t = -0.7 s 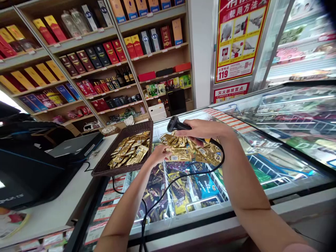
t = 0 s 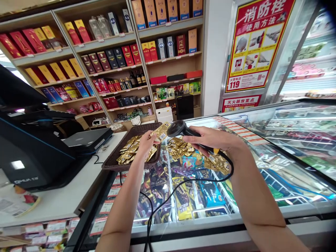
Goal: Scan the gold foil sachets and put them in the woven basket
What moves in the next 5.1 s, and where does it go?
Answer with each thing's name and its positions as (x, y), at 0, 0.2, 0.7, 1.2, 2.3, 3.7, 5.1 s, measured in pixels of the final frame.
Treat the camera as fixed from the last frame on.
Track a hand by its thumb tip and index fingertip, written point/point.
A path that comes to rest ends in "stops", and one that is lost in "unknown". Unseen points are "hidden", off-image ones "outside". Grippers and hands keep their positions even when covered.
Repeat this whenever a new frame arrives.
black barcode scanner: (186, 132) (184, 131) (183, 132) (212, 122) (225, 130) (209, 153) (225, 164)
gold foil sachet: (162, 131) (160, 131) (157, 130) (141, 137) hidden hidden hidden
left hand: (159, 133)/(157, 136) (158, 133)/(156, 136) (155, 132)/(153, 135) (137, 138)/(136, 139) (204, 130)/(200, 132) (157, 133)/(154, 129) (181, 142)/(181, 142)
right hand: (181, 140)/(188, 143) (180, 140)/(188, 143) (179, 142)/(188, 143) (200, 128)/(209, 131) (212, 132)/(221, 139) (201, 150)/(209, 161) (215, 163)/(222, 170)

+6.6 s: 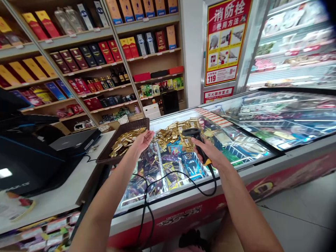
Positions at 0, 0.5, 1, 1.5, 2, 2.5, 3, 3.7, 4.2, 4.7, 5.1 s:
black barcode scanner: (197, 141) (228, 139) (213, 140) (190, 144) (183, 146) (173, 150) (204, 146) (220, 145) (200, 147) (179, 152) (175, 154)
gold foil sachet: hidden hidden (181, 128) (167, 132) (163, 134) (123, 141) hidden hidden hidden hidden hidden
gold foil sachet: hidden hidden hidden hidden hidden hidden hidden (180, 128) (171, 136) (160, 145) (146, 143)
left hand: (148, 131)/(149, 130) (200, 132)/(193, 127) (181, 126)/(180, 126) (162, 131)/(164, 131) (155, 134)/(158, 132) (118, 139)/(123, 136) (172, 131)/(171, 131) (185, 133)/(179, 128) (171, 138)/(168, 134) (161, 148)/(159, 145) (144, 146)/(141, 142)
right hand: (190, 139)/(196, 145) (221, 137)/(226, 144) (207, 139)/(212, 145) (185, 139)/(186, 148) (177, 142)/(180, 152) (166, 147)/(172, 156) (198, 141)/(201, 152) (214, 141)/(217, 150) (194, 143)/(197, 151) (171, 149)/(177, 158) (167, 152)/(173, 159)

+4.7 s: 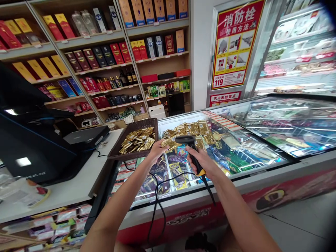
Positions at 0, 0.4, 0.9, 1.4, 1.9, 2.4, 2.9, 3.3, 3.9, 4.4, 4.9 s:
black barcode scanner: (193, 150) (188, 152) (190, 153) (221, 151) (237, 151) (222, 151) (200, 154) (190, 156) (188, 156) (213, 152) (235, 130)
gold foil sachet: (169, 143) (156, 141) (146, 144) hidden hidden hidden hidden hidden hidden hidden hidden
gold foil sachet: hidden hidden hidden hidden (196, 139) (189, 143) (173, 146) (166, 149) (141, 145) hidden hidden
left hand: (172, 147)/(169, 144) (155, 144)/(151, 140) (141, 140)/(137, 137) (191, 141)/(187, 141) (199, 146)/(193, 140) (187, 147)/(184, 141) (176, 151)/(173, 145) (168, 152)/(165, 146) (138, 143)/(135, 138) (173, 135)/(173, 132) (205, 130)/(199, 132)
right hand: (186, 147)/(190, 156) (182, 150)/(186, 157) (184, 150)/(188, 157) (214, 146)/(215, 153) (231, 146)/(232, 154) (216, 147)/(219, 155) (194, 153)/(197, 159) (184, 155)/(188, 161) (182, 155)/(186, 160) (207, 148)/(209, 155) (229, 129)/(231, 135)

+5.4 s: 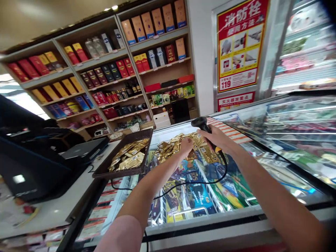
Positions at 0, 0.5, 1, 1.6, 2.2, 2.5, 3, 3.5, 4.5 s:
black barcode scanner: (201, 138) (175, 126) (176, 127) (168, 128) (169, 129) (167, 130) (167, 131) (166, 131) (167, 128)
gold foil sachet: (193, 140) (162, 133) (153, 134) (150, 135) (137, 147) hidden hidden hidden hidden
gold foil sachet: hidden hidden hidden hidden hidden hidden (166, 148) (166, 146) (151, 136)
left hand: (193, 142)/(192, 142) (158, 133)/(158, 133) (147, 134)/(148, 134) (147, 134)/(147, 135) (132, 146)/(134, 143) (142, 142)/(140, 137) (170, 151)/(168, 154) (167, 154)/(163, 145) (147, 139)/(143, 143)

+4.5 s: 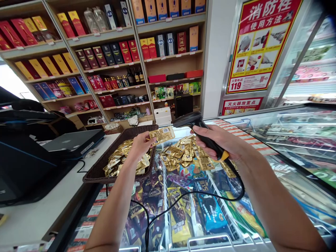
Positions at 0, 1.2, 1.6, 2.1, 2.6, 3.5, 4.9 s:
black barcode scanner: (200, 130) (199, 132) (202, 129) (200, 131) (194, 141) (193, 146) (201, 138)
gold foil sachet: hidden (177, 154) (177, 154) (179, 156) (157, 141) (138, 144) hidden
left hand: (157, 138)/(151, 143) (184, 160)/(180, 153) unknown
right hand: (192, 129)/(200, 140) (191, 133)/(202, 143) (194, 132)/(203, 143) (193, 135)/(201, 144) (188, 152)/(195, 152) (191, 162)/(194, 160) (198, 152)/(200, 152)

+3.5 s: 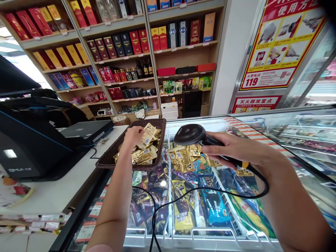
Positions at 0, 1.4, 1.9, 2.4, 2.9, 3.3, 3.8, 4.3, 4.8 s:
black barcode scanner: (205, 140) (216, 132) (220, 128) (216, 131) (216, 132) (212, 137) (218, 136) (218, 134) (221, 126)
gold foil sachet: hidden (175, 135) (171, 125) (172, 126) (146, 125) hidden hidden hidden hidden
gold foil sachet: hidden (181, 159) (181, 159) (181, 159) (181, 159) (181, 159) (181, 159) (183, 145) (170, 118)
left hand: (144, 131)/(144, 135) (178, 133)/(173, 132) (170, 127)/(164, 126) (170, 128)/(165, 127) (143, 126)/(140, 123) (144, 123)/(139, 116) (190, 171)/(176, 149) (179, 137)/(178, 139) (165, 122)/(158, 124)
right hand: (203, 155)/(204, 154) (213, 145)/(213, 146) (214, 134)/(221, 141) (212, 140)/(218, 145) (212, 140)/(217, 145) (207, 149)/(211, 150) (215, 150)/(213, 149) (217, 150)/(212, 147) (215, 136)/(218, 141)

